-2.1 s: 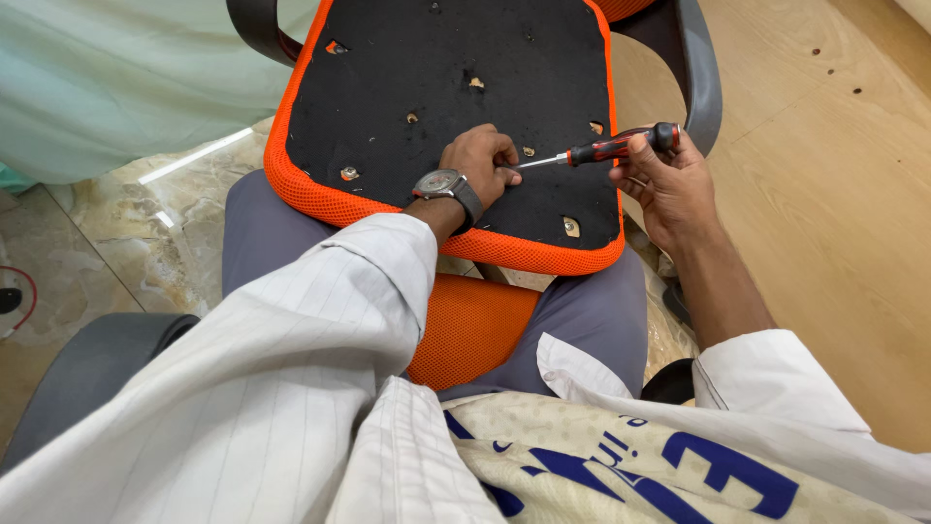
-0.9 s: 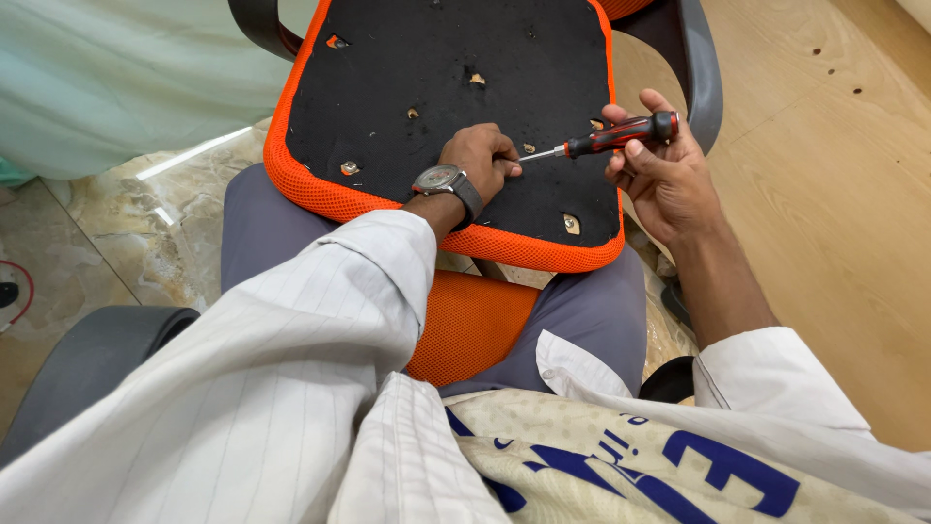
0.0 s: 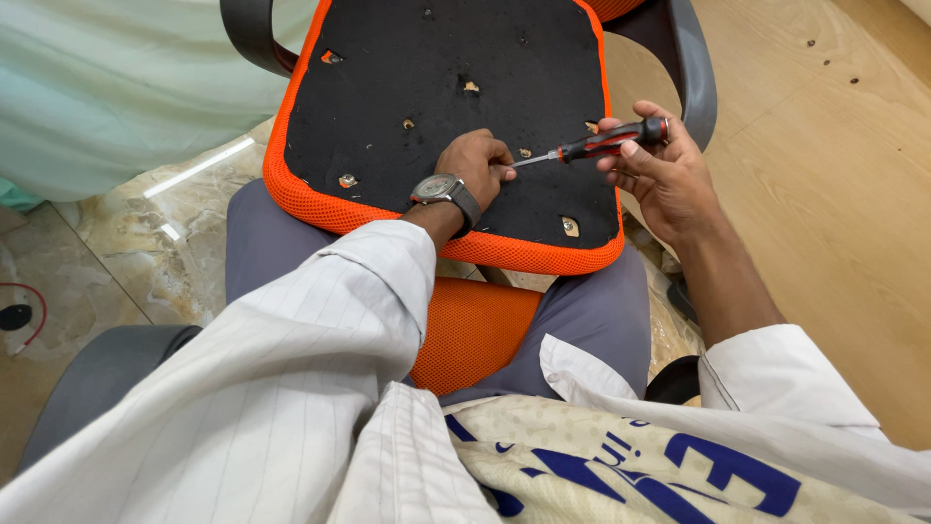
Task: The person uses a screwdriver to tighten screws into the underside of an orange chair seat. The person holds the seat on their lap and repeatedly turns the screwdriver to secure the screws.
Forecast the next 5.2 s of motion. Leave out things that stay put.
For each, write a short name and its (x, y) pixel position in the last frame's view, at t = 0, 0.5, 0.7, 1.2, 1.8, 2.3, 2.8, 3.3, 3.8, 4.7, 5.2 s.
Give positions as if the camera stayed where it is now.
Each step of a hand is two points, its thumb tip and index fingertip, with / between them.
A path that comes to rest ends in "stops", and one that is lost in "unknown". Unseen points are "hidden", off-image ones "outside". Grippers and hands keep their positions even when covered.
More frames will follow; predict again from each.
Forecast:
left hand: (515, 171)/(507, 170) (511, 166)/(507, 161) (512, 167)/(506, 157) (513, 169)/(509, 168) (510, 168)/(510, 164) (510, 170)/(512, 164) (511, 173)/(511, 162) (507, 169)/(507, 164) (512, 175)/(510, 171) (519, 177)/(545, 162) (523, 179)/(548, 160)
right hand: (631, 145)/(641, 114) (625, 142)/(637, 110) (619, 132)/(633, 125) (627, 124)/(640, 117) (624, 132)/(635, 117) (631, 125)/(636, 124) (626, 129)/(634, 125) (624, 145)/(639, 120) (626, 131)/(642, 120) (629, 138)/(645, 121) (630, 140)/(643, 120)

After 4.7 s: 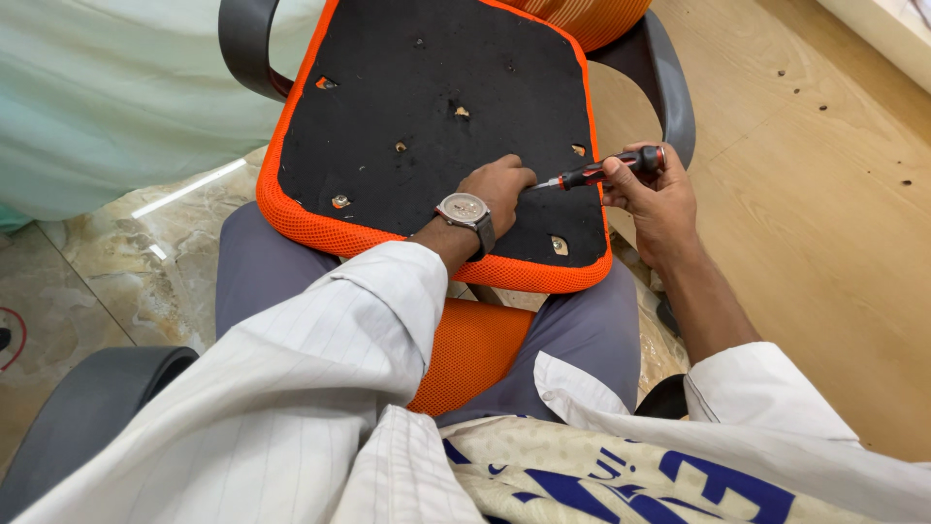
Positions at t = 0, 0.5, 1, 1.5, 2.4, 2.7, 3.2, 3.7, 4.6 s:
right hand: (612, 160)/(627, 144) (614, 161)/(626, 142) (631, 154)/(629, 143) (610, 172)/(615, 143) (617, 156)/(618, 153) (614, 157)/(621, 149) (614, 156)/(621, 154) (623, 167)/(628, 144) (631, 175)/(635, 148)

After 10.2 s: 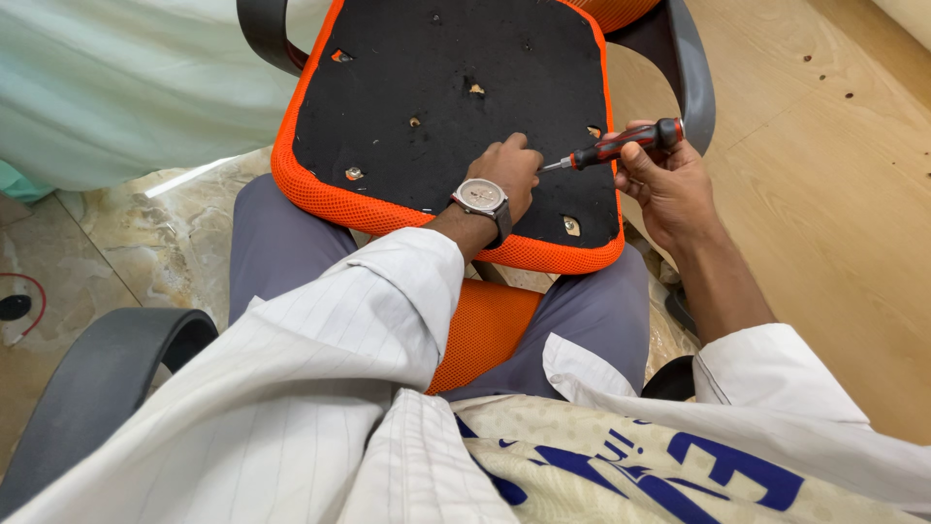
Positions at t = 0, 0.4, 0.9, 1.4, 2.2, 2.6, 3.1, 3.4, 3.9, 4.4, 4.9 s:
red and black screwdriver: (611, 148) (609, 142) (607, 150) (607, 156) (598, 160) (589, 157) (587, 153) (573, 163) (555, 168) (553, 160) (550, 155)
left hand: (530, 182)/(529, 177) (524, 184)/(532, 172) (537, 190)/(538, 176) (533, 190)/(539, 173) (514, 186)/(526, 173) (502, 177)/(509, 168) (497, 177)/(512, 166) (488, 183)/(490, 171) (448, 167)/(416, 129) (444, 153)/(430, 135) (445, 146)/(429, 128)
right hand: (627, 142)/(631, 124) (631, 143)/(630, 125) (632, 143)/(638, 124) (622, 147)/(635, 132) (636, 164)/(638, 135) (624, 162)/(624, 135) (607, 155)/(616, 132) (588, 159)/(596, 142) (577, 170)/(582, 151) (580, 172)/(583, 141) (579, 166)/(580, 138)

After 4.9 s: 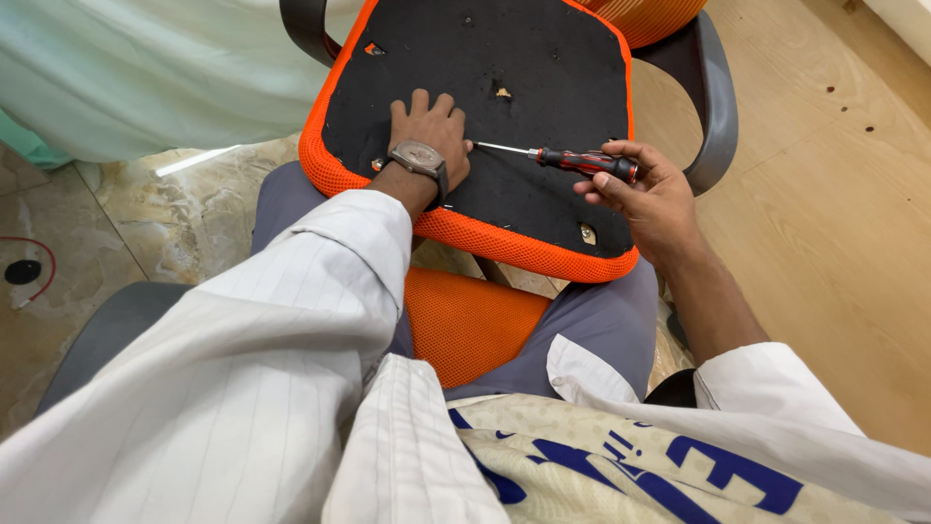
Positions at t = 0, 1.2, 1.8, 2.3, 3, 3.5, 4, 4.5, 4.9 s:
red and black screwdriver: (572, 162) (549, 111) (551, 117) (560, 118) stops
left hand: (467, 145)/(452, 127) (450, 143)/(354, 84) (488, 166)/(498, 143) (491, 154)/(494, 153) (497, 152)/(494, 152) (477, 160)/(492, 145) (493, 158)/(493, 135) (494, 159)/(490, 153) (491, 154)/(492, 151)
right hand: (600, 175)/(603, 148) (575, 88)/(581, 76) (569, 96)/(579, 86) (577, 117)/(587, 91) (561, 96)/(573, 108) (566, 95)/(572, 104) (565, 100)/(575, 98) (571, 103)/(584, 99) (585, 109)/(603, 83)

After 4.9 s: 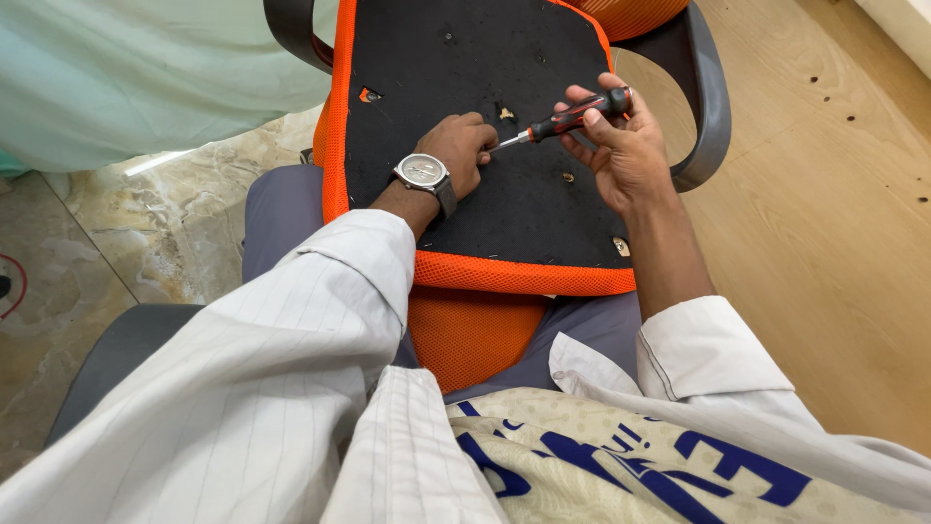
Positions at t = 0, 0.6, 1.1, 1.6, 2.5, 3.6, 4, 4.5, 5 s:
left hand: (490, 155)/(491, 152) (490, 162)/(494, 155) (491, 161)/(488, 156) (494, 161)/(490, 159) (500, 165)/(489, 163) (498, 167)/(487, 163) stops
right hand: (589, 111)/(606, 83) (599, 131)/(609, 103) (593, 112)/(606, 85) (588, 94)/(601, 84) (600, 115)/(611, 88) (592, 117)/(609, 89) (594, 121)/(612, 76) (592, 109)/(604, 78) (583, 101)/(608, 76)

